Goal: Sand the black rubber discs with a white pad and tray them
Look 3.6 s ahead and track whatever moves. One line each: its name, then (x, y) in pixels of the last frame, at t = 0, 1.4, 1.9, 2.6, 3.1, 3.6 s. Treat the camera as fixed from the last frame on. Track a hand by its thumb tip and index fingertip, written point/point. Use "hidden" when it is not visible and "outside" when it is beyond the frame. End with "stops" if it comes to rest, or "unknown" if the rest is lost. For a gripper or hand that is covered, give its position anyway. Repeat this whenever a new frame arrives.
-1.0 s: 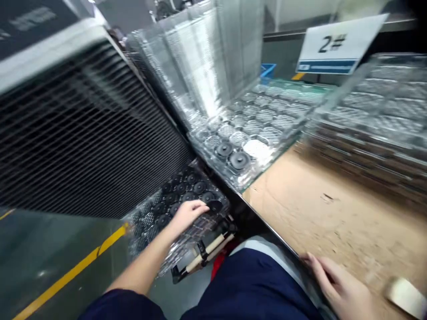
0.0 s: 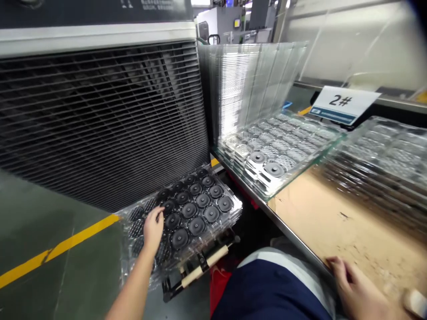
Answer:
black rubber disc: hidden hidden hidden (421, 284) (374, 234) (409, 250)
white wedge-shaped sanding pad: (415, 302) (415, 302) (415, 302) (415, 302) (403, 276) (425, 232)
left hand: (166, 209)/(165, 206) (340, 222)/(344, 221) (366, 220)/(356, 221) (415, 268)/(424, 279) (376, 230)/(359, 221) outside/(409, 243)

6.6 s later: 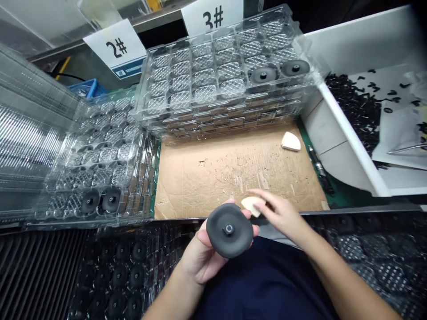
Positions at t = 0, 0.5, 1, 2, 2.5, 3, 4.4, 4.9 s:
black rubber disc: (229, 230) (227, 231) (225, 231) (212, 215) (224, 227) hidden (215, 241) (216, 222)
white wedge-shaped sanding pad: (253, 205) (227, 234) (240, 218) (210, 243) (233, 220) (174, 229) (177, 233) (254, 185)
left hand: (207, 235)/(232, 205) (231, 232)/(244, 212) (214, 236)/(232, 201) (211, 228)/(215, 197) (204, 242)/(221, 201) unknown
right hand: (257, 204)/(247, 197) (252, 225)/(225, 233) (247, 213)/(218, 219) (219, 235)/(201, 231) (243, 229)/(225, 219) (207, 221)/(192, 223) (215, 230)/(192, 235) (257, 190)/(247, 183)

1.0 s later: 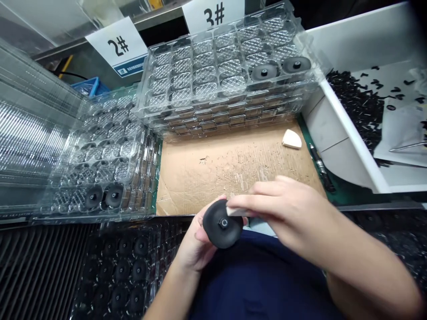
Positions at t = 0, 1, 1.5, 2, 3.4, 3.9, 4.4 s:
black rubber disc: (223, 224) (211, 209) (222, 220) hidden (213, 233) (215, 215) (203, 207)
white wedge-shaped sanding pad: (237, 210) (211, 232) (234, 212) (179, 220) (181, 223) (253, 180) (174, 223)
left hand: (212, 227)/(230, 196) (209, 220)/(214, 191) (203, 233)/(220, 196) unknown
right hand: (244, 206)/(216, 212) (217, 227)/(199, 222) (240, 220)/(223, 212) (205, 213)/(190, 216) (213, 221)/(191, 227) (256, 185)/(246, 179) (196, 233)/(181, 219)

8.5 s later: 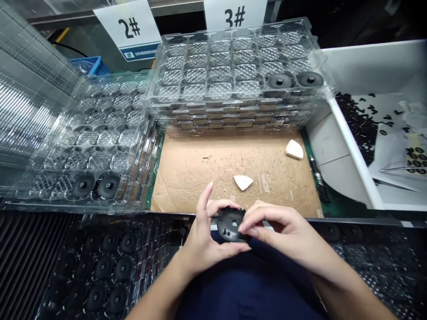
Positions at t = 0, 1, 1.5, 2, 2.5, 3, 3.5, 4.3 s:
black rubber disc: (232, 225) (255, 235) (252, 232) (245, 234) (242, 239) (246, 249) (244, 267) (48, 190)
left hand: (246, 247)/(211, 184) (269, 271)/(236, 186) (266, 272)/(235, 187) (261, 273)/(236, 196) (256, 280)/(231, 195) (260, 290)/(242, 200) (245, 261)/(228, 256) (31, 191)/(30, 189)
right hand: (247, 231)/(242, 228) (266, 245)/(269, 242) (266, 245)/(268, 238) (258, 252)/(255, 249) (255, 252)/(250, 244) (256, 262)/(255, 263) (268, 214)/(262, 210) (253, 195)/(250, 191)

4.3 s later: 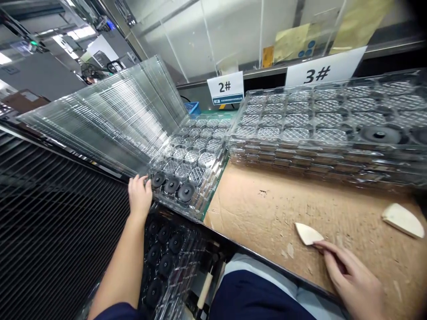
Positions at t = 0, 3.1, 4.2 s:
black rubber disc: (157, 180) hidden (167, 179)
black rubber disc: hidden (340, 292) (281, 245)
white wedge-shaped sanding pad: (308, 234) (308, 234) (338, 248)
right hand: (324, 254)/(318, 246) (321, 313)/(334, 257) (335, 251)/(332, 239)

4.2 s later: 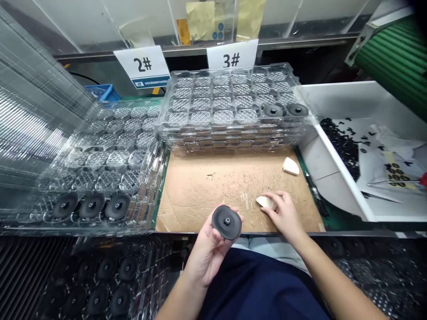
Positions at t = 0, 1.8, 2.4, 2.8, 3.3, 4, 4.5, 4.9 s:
black rubber disc: (227, 222) hidden (227, 231) (224, 238) (256, 240) (260, 220) (265, 237) (246, 232)
white wedge-shaped sanding pad: (265, 202) hidden (261, 212) (221, 216) (269, 209) (299, 242) (288, 228) (243, 243)
right hand: (264, 205)/(262, 197) (253, 240)/(230, 241) (258, 218)/(248, 202) (237, 233)/(219, 221) (275, 210)/(252, 212) (288, 239)/(265, 229) (287, 234)/(265, 227) (256, 241)/(230, 237)

